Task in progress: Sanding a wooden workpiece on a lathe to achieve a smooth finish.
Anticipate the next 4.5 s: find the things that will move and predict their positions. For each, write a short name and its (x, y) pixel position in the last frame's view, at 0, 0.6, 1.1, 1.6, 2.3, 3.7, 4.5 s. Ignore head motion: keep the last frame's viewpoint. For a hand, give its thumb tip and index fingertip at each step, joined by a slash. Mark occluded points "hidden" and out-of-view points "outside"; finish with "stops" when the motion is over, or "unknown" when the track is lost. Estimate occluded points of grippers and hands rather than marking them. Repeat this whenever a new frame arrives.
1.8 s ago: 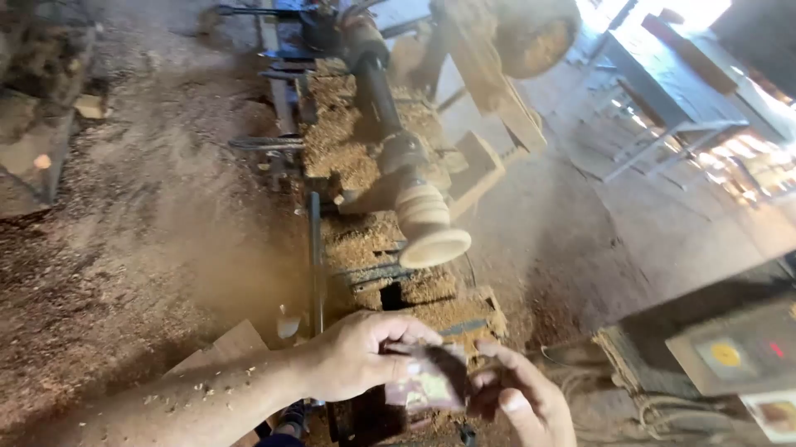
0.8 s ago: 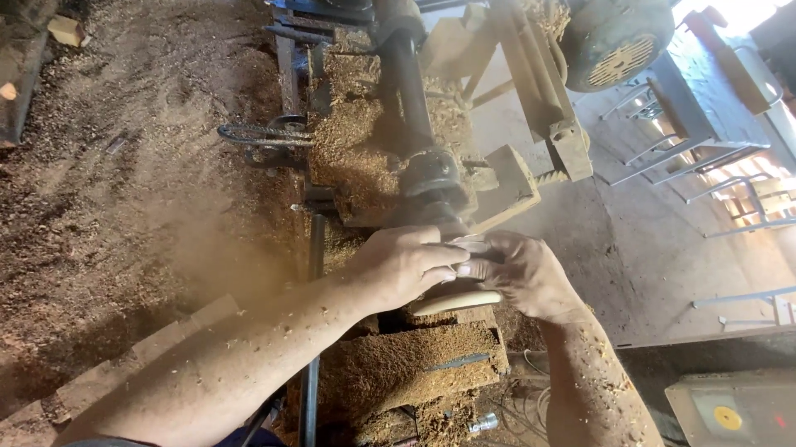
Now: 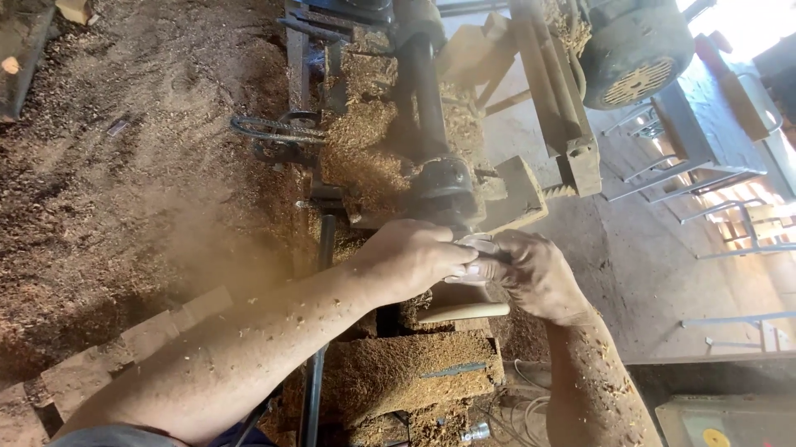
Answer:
folded sandpaper sheet: (473, 258) (486, 258) (475, 242) (475, 253) (472, 267) (466, 253) (451, 201)
left hand: (460, 264)/(464, 264) (469, 263)/(470, 266) (456, 250)/(457, 258) (452, 267)/(457, 268) (455, 270)/(466, 260) (448, 235)/(454, 241) (430, 201)/(439, 193)
right hand: (476, 272)/(490, 275) (481, 280)/(503, 290) (464, 248)/(491, 271) (482, 268)/(490, 267) (476, 277)/(471, 249) (478, 255)/(465, 235) (458, 228)/(461, 183)

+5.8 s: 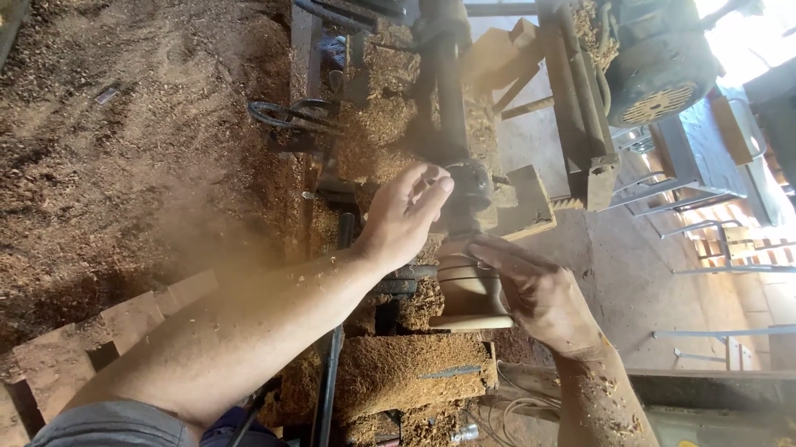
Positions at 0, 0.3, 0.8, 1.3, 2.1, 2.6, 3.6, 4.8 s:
folded sandpaper sheet: (489, 276) hidden hidden hidden (502, 270) (498, 272) (506, 291) (496, 272)
left hand: (445, 183)/(443, 180) (444, 186)/(450, 186) (447, 190)/(449, 187) (448, 191)/(449, 191) (487, 265)/(485, 279) (469, 278)/(491, 276) (477, 288)/(498, 292) (478, 271)/(486, 273)
right hand: (516, 279)/(468, 256) (529, 292)/(508, 251) (515, 274)/(481, 253) (518, 282)/(489, 260) (520, 274)/(500, 265) (523, 287)/(498, 272) (530, 291)/(512, 291) (516, 275)/(494, 265)

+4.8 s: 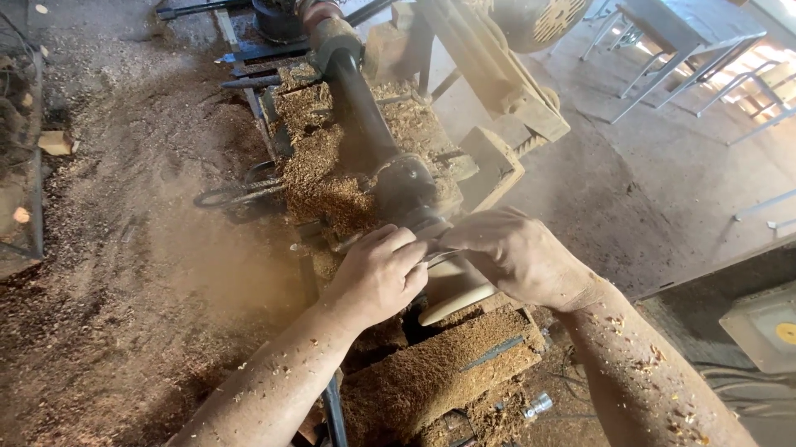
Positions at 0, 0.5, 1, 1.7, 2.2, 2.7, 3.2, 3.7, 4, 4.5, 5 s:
folded sandpaper sheet: (438, 251) (440, 256) (439, 259) (425, 227) (428, 226) (425, 215) (433, 226) (434, 226) (434, 229) (432, 228) (431, 220)
left hand: (422, 257)/(430, 255) (423, 261)/(436, 259) (422, 266)/(423, 274) (392, 226)/(400, 223) (396, 234)/(397, 195) (404, 232)/(405, 232) (422, 240)/(410, 246) (420, 242)/(406, 248) (422, 241)/(408, 248) (423, 239)/(409, 248) (412, 229)/(403, 242)
right hand: (455, 246)/(431, 245) (459, 259)/(436, 263) (461, 261)/(438, 263) (449, 229)/(454, 253) (461, 207)/(464, 246) (458, 203)/(454, 189) (449, 230)/(455, 241) (449, 229)/(468, 241) (451, 227)/(473, 235) (447, 224)/(462, 239) (443, 220)/(464, 225)

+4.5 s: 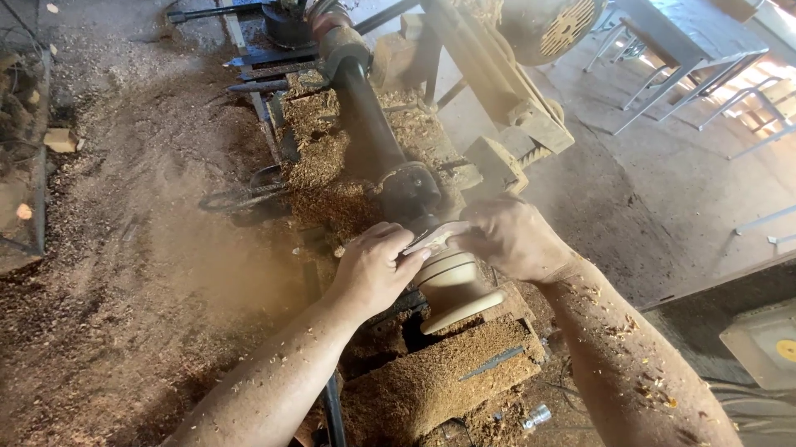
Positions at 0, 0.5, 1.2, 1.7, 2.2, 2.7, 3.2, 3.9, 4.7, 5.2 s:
folded sandpaper sheet: (435, 237) (435, 229) (420, 227) (420, 216) (409, 231) (427, 232) (440, 245) (435, 244) (431, 243) (448, 238)
left hand: (427, 248)/(412, 256) (415, 238)/(407, 250) (412, 240)/(405, 236) (402, 232)/(405, 226) (402, 241)/(406, 240) (412, 246)/(412, 258) (432, 254)/(418, 266) (428, 250)/(419, 255) (423, 248)/(418, 251) (430, 251)/(422, 259)
right hand: (450, 233)/(465, 249) (447, 230)/(467, 235) (434, 226)/(457, 244) (429, 218)/(447, 242) (412, 229)/(424, 198) (430, 227)/(420, 220) (469, 241)/(462, 250) (454, 240)/(452, 234) (458, 243)/(443, 248) (443, 248)/(437, 244)

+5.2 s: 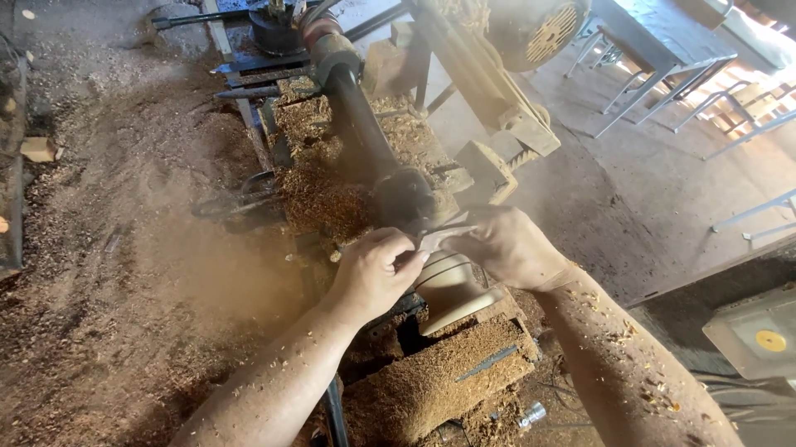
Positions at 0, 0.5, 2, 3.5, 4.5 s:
folded sandpaper sheet: (442, 236) (437, 241) (450, 278) (442, 250) (448, 266)
left hand: (424, 250)/(416, 258) (421, 250)/(416, 258) (434, 287)/(423, 301) (426, 264)/(413, 271) (438, 282)/(434, 269)
right hand: (437, 246)/(431, 243) (444, 243)/(450, 235) (479, 274)/(460, 276) (449, 275)/(434, 280) (469, 275)/(471, 283)

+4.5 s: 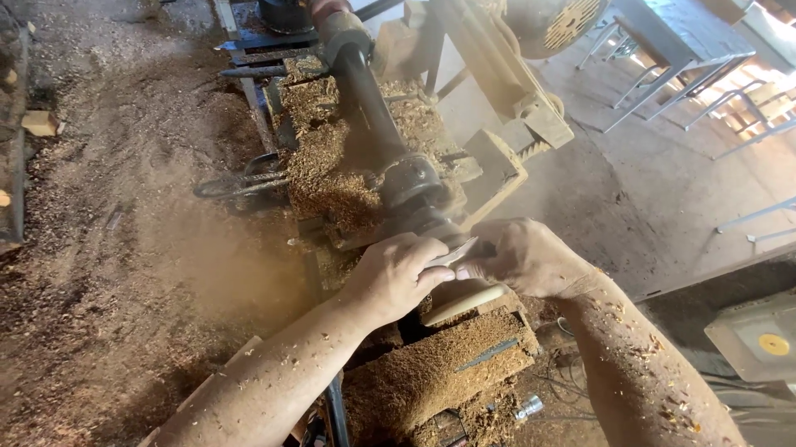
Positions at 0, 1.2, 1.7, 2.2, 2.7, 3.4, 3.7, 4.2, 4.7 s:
folded sandpaper sheet: (455, 255) (451, 256) (440, 236) (445, 234) (451, 248) (424, 234) (438, 255) (446, 257) (454, 264)
left hand: (444, 271)/(442, 257) (445, 271)/(434, 261) (433, 250)/(418, 244) (438, 248)/(424, 242) (441, 261)/(427, 262) (403, 235)/(414, 232) (430, 250)/(412, 270) (434, 266)/(437, 266) (441, 268)/(459, 267)
right hand: (477, 265)/(478, 273) (477, 257)/(471, 265) (451, 239)/(454, 249) (455, 244)/(464, 249) (459, 256)/(461, 262) (456, 258)/(444, 246) (459, 259)/(446, 260) (472, 258)/(444, 246) (478, 260)/(458, 257)

